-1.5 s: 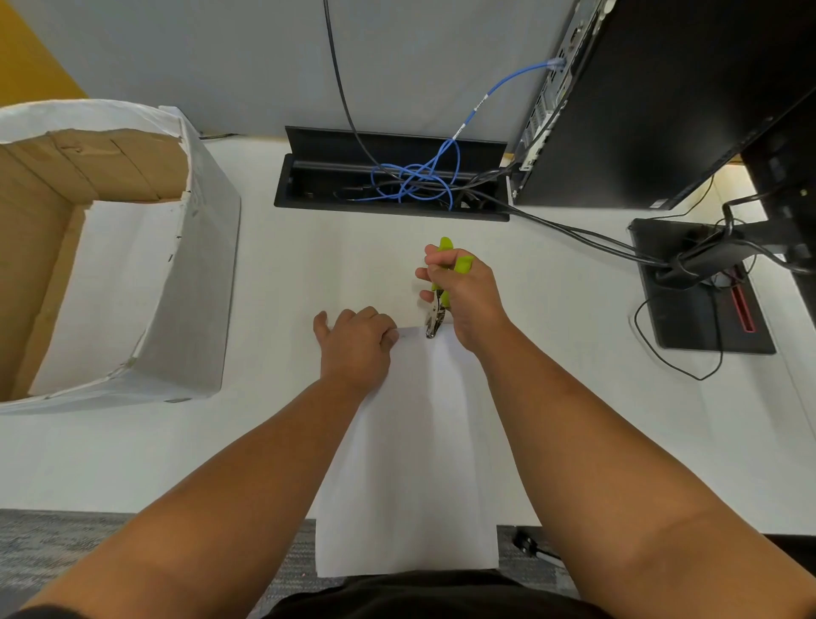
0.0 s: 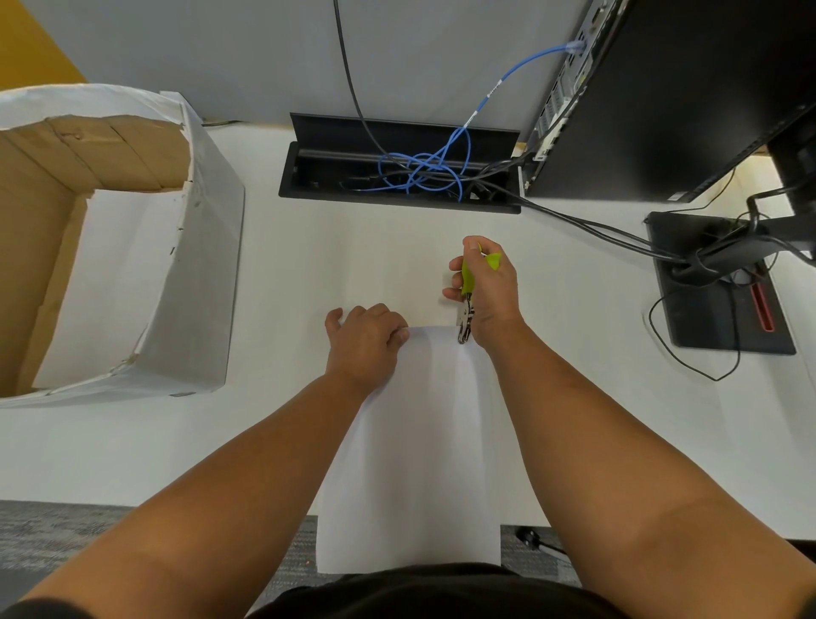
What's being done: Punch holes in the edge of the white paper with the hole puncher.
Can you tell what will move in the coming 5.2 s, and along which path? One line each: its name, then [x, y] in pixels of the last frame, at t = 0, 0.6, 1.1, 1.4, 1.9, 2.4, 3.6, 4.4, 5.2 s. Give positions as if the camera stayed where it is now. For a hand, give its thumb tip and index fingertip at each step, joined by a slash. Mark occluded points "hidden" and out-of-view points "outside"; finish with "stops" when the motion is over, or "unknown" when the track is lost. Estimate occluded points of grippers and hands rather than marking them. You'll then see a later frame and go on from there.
left hand: [398, 324]/[403, 332] [400, 324]/[405, 332] [398, 324]/[406, 332] [400, 322]/[406, 330] [401, 322]/[407, 331] [401, 321]/[405, 327] [442, 324]/[441, 333] [440, 323]/[441, 336] [438, 327]/[439, 340]

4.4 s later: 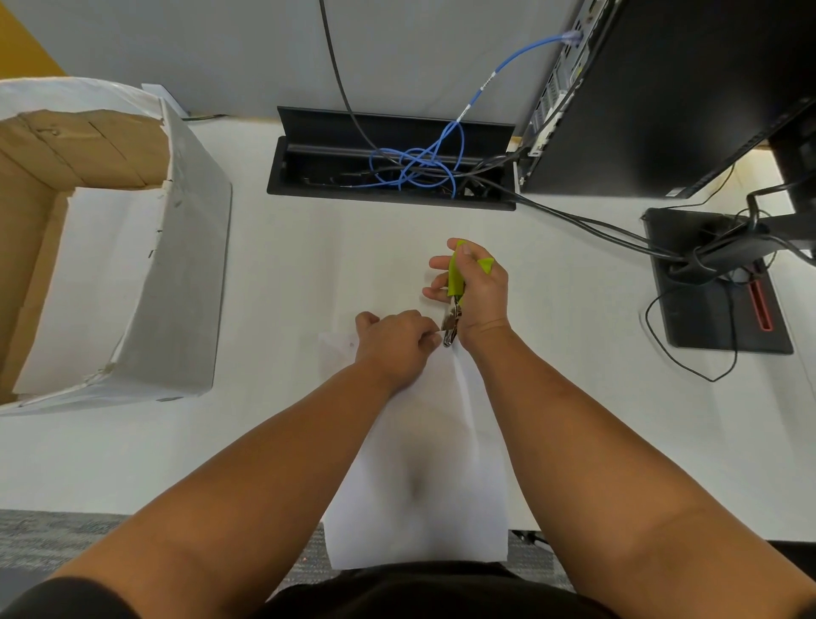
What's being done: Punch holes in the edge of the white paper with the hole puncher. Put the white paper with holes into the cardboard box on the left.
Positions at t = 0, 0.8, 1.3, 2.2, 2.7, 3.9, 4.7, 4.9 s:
green-handled hole puncher: [455, 291] [454, 300] [452, 310] [484, 302] [498, 309] [554, 433] stops
white paper with punched holes: [414, 449] [415, 454] [413, 457] [402, 453] [401, 453] [409, 413] [412, 269] [412, 282]
left hand: [433, 324]/[434, 337] [430, 329]/[432, 341] [429, 327]/[429, 337] [421, 322]/[423, 332] [422, 317]/[424, 329] [334, 337]/[322, 327] [314, 240]/[314, 218] [327, 279]/[321, 252]
right hand: [459, 250]/[447, 249] [456, 245]/[460, 256] [444, 250]/[436, 259] [471, 296]/[494, 282] [487, 292]/[483, 275] [466, 340]/[480, 359] [497, 252]/[500, 214] [486, 283]/[492, 249]

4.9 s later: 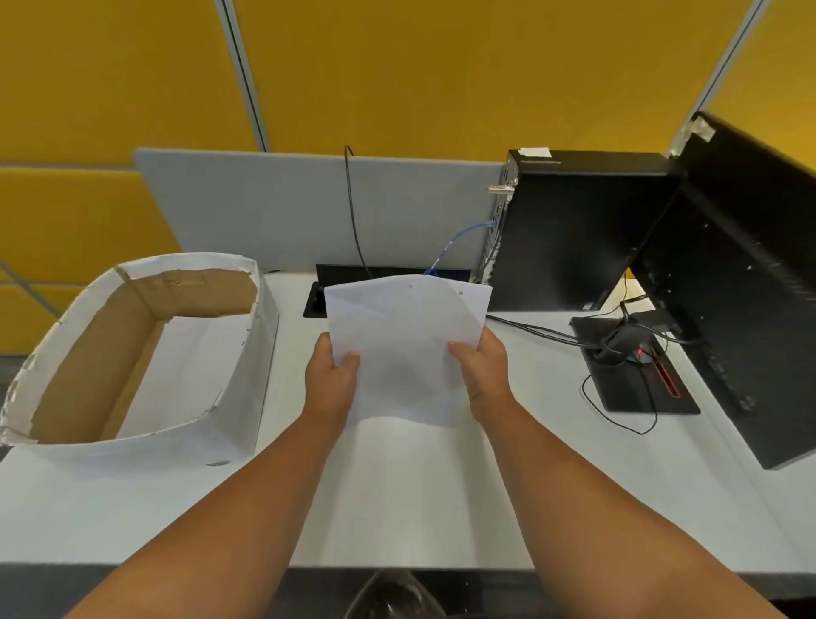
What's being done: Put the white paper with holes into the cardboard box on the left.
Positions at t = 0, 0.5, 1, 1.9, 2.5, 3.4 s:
left hand: [354, 350]/[351, 335] [350, 343]/[343, 333] [352, 343]/[346, 332] [338, 345]/[346, 332] [337, 345]/[345, 335] [342, 352]/[348, 338]
right hand: [451, 350]/[451, 327] [451, 337]/[452, 315] [450, 337]/[452, 312] [460, 322]/[450, 309] [457, 327]/[452, 313] [457, 339]/[455, 320]

